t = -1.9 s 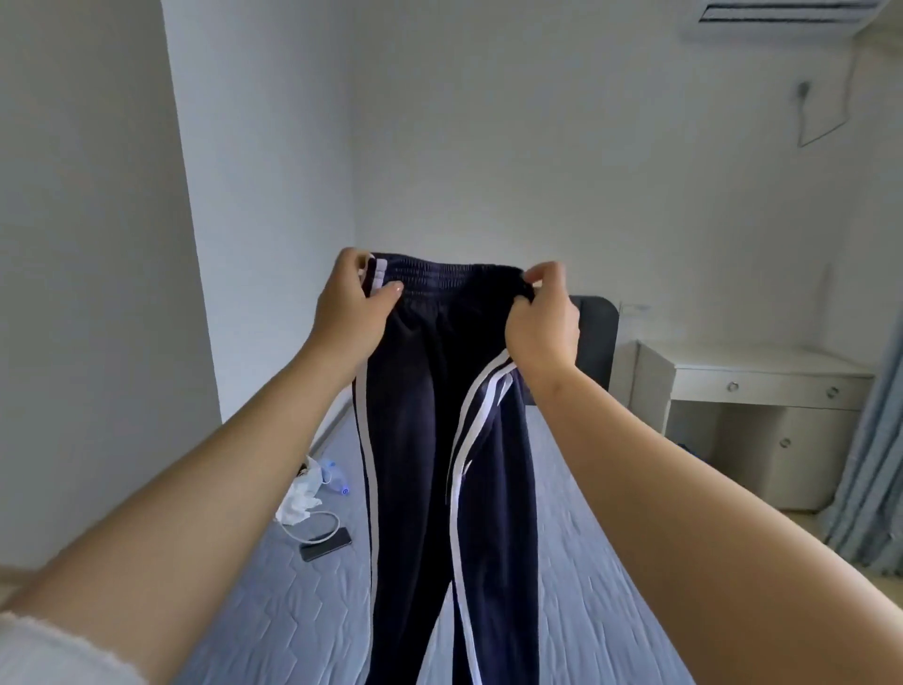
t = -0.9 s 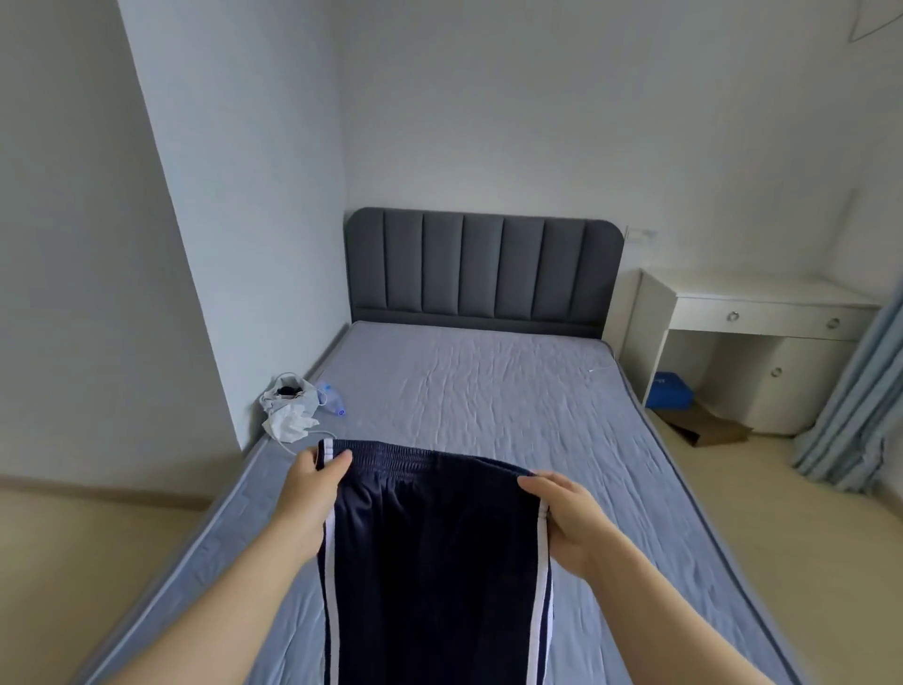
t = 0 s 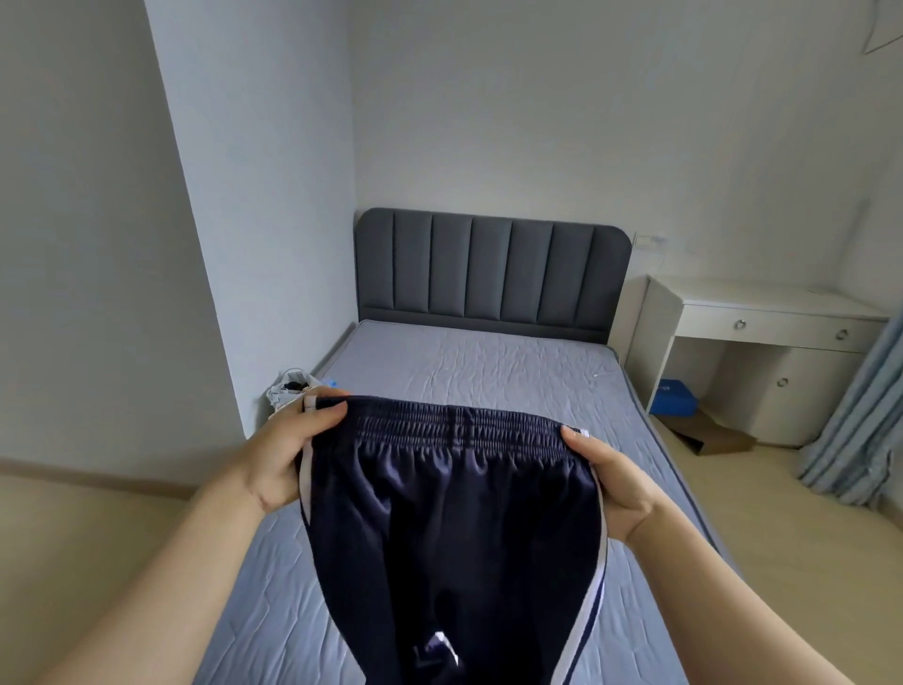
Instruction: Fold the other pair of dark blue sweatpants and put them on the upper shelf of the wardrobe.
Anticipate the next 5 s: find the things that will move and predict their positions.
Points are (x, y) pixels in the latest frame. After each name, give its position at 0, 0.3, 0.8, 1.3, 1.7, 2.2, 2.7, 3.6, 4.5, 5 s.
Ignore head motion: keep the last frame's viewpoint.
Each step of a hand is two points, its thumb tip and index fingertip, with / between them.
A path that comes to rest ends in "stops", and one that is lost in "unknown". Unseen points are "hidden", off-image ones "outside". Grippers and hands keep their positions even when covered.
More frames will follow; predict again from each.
dark blue sweatpants with white stripes: (454, 551) (457, 578) (445, 565) (433, 576) (436, 575) (443, 550) (445, 520) (433, 339) (398, 425) (393, 305)
left hand: (347, 410)/(351, 402) (387, 452)/(384, 440) (442, 431)/(425, 424) (434, 473)/(412, 434) (398, 481)/(405, 435) (421, 444)/(428, 421) (413, 385)/(402, 382) (343, 72)/(335, 87) (345, 289)/(338, 276) (304, 125)/(299, 85)
right hand: (541, 436)/(516, 446) (516, 455)/(510, 456) (499, 423)/(453, 441) (472, 451)/(462, 434) (443, 496)/(459, 466) (455, 435)/(483, 425) (465, 417)/(466, 398) (486, 93)/(484, 78) (448, 279)/(446, 282) (476, 131)/(476, 115)

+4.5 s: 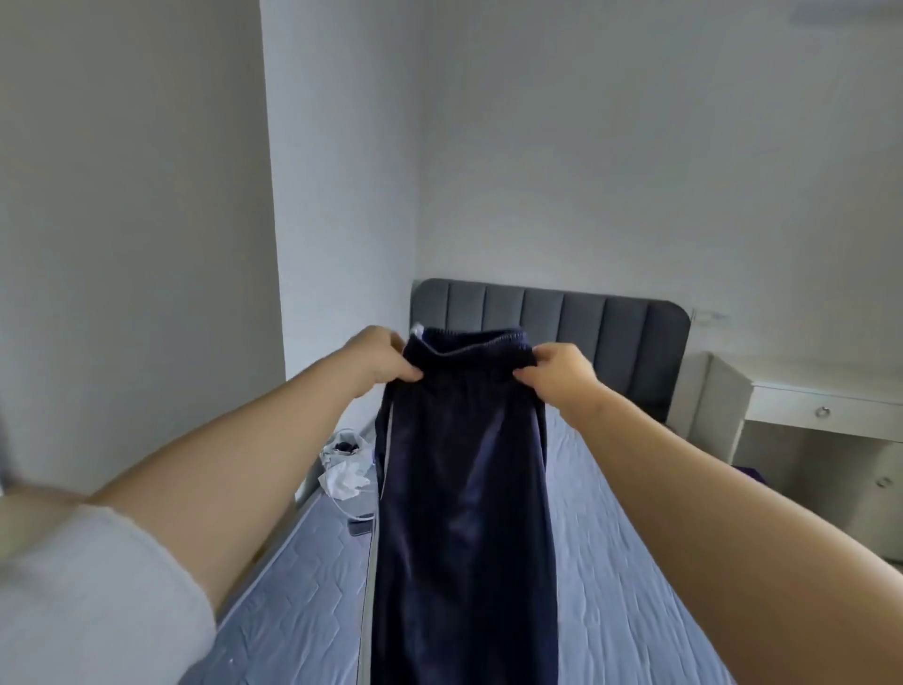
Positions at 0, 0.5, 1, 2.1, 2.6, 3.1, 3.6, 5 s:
dark blue sweatpants with white stripes: (463, 516) (473, 405) (466, 679) (444, 675) outside outside outside outside
left hand: (421, 378)/(415, 365) (408, 251)/(410, 224) (395, 633)/(408, 609) (403, 617)/(404, 567) outside outside outside outside
right hand: (516, 372)/(514, 375) (555, 255)/(558, 246) (527, 643)/(526, 627) (468, 611)/(480, 577) outside outside outside outside

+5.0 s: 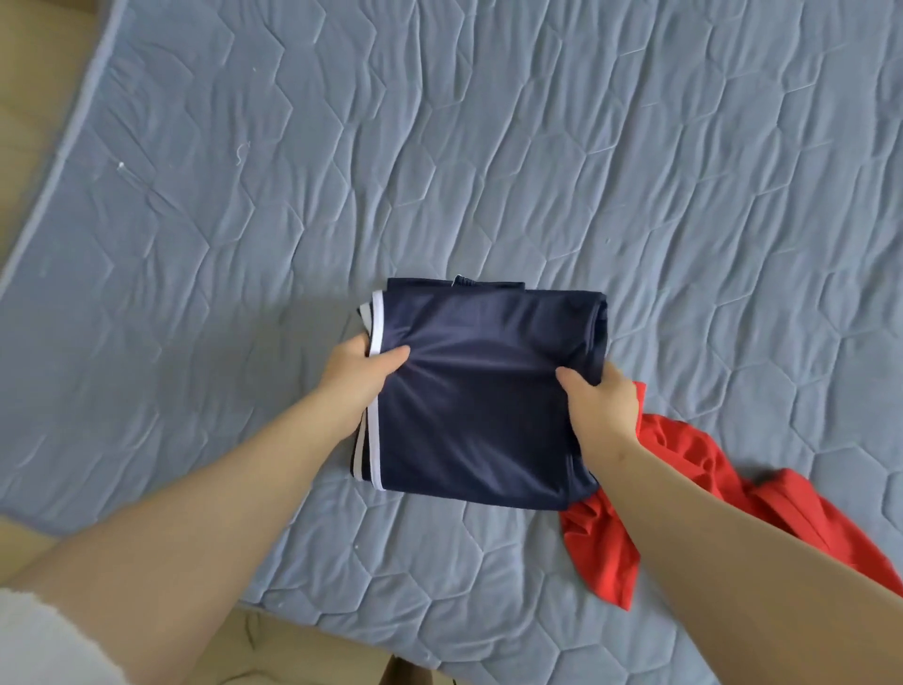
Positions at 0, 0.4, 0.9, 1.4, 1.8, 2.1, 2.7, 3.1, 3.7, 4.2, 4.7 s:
dark blue sweatpants with white stripes: (483, 395) (482, 386) (467, 426) (458, 439) (446, 518) (366, 610) hidden hidden hidden hidden hidden
left hand: (406, 345)/(404, 335) (426, 380)/(376, 354) (407, 394)/(403, 401) (407, 424)/(402, 413) (341, 452)/(350, 460) (124, 629)/(188, 623) unknown
right hand: (563, 366)/(567, 369) (535, 365)/(574, 355) (519, 379)/(524, 409) (487, 430)/(489, 430) (502, 492)/(497, 499) (443, 576)/(452, 579) unknown

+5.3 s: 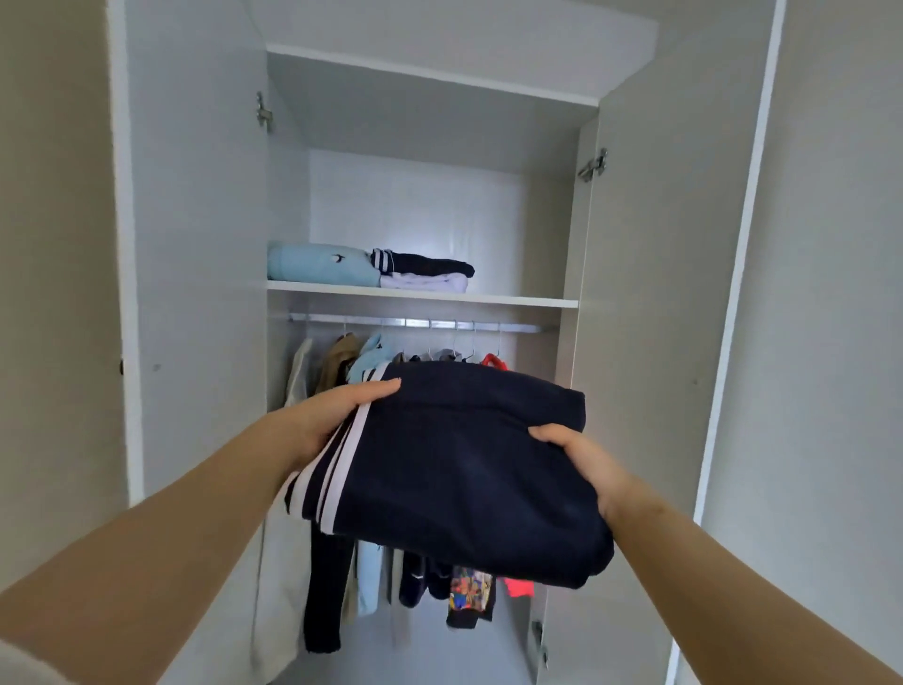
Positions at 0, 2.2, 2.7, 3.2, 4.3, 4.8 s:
dark blue sweatpants with white stripes: (454, 469) hidden hidden (425, 250) (425, 254) (413, 252)

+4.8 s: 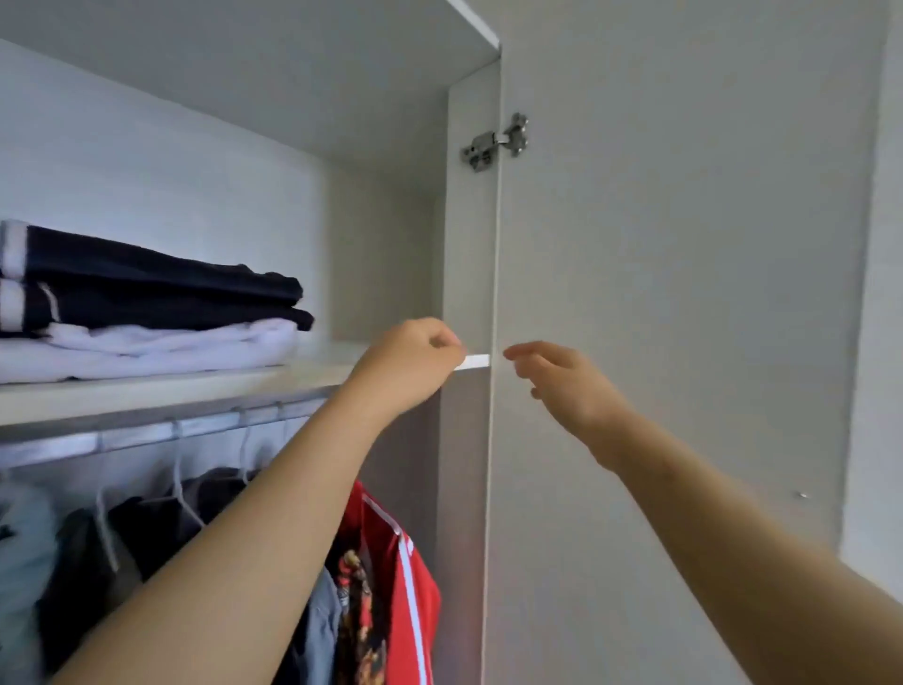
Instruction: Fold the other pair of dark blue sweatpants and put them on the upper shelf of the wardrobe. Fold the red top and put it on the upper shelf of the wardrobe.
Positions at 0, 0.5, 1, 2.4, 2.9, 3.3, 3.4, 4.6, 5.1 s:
left hand: (460, 343)/(467, 352) outside unknown
right hand: (519, 358)/(496, 351) outside unknown

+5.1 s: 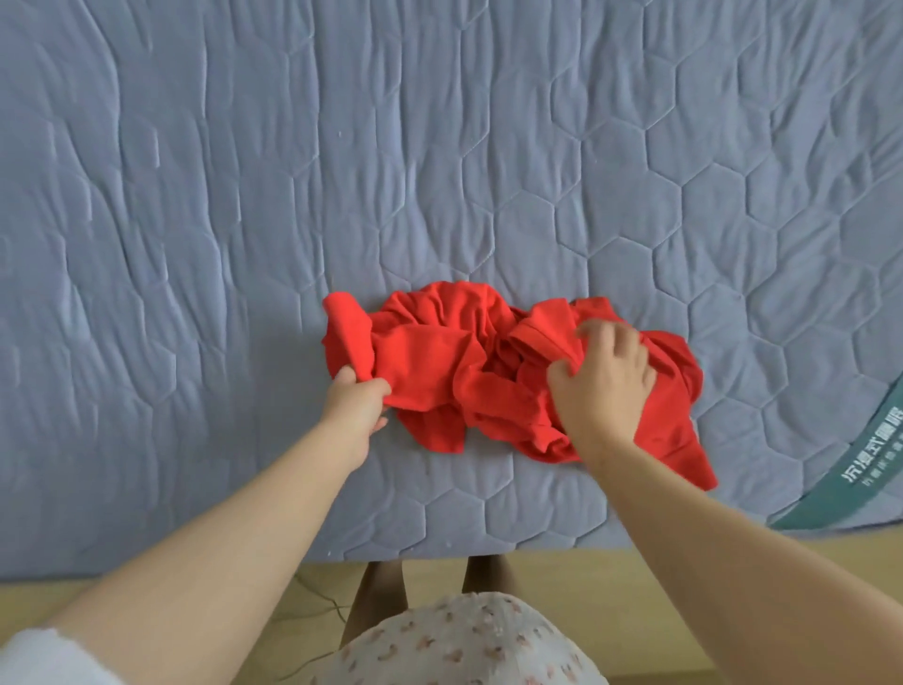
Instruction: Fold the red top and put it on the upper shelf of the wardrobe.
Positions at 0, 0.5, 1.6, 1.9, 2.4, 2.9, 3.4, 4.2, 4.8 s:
red top: (501, 374) (512, 379) (491, 407) (487, 466) hidden hidden hidden hidden hidden
left hand: (387, 383)/(383, 368) (472, 399)/(475, 371) (411, 415)/(418, 338) (441, 520)/(428, 459) unknown
right hand: (565, 366)/(581, 331) (601, 396)/(597, 370) (482, 460)/(496, 472) (449, 550)/(443, 529) unknown

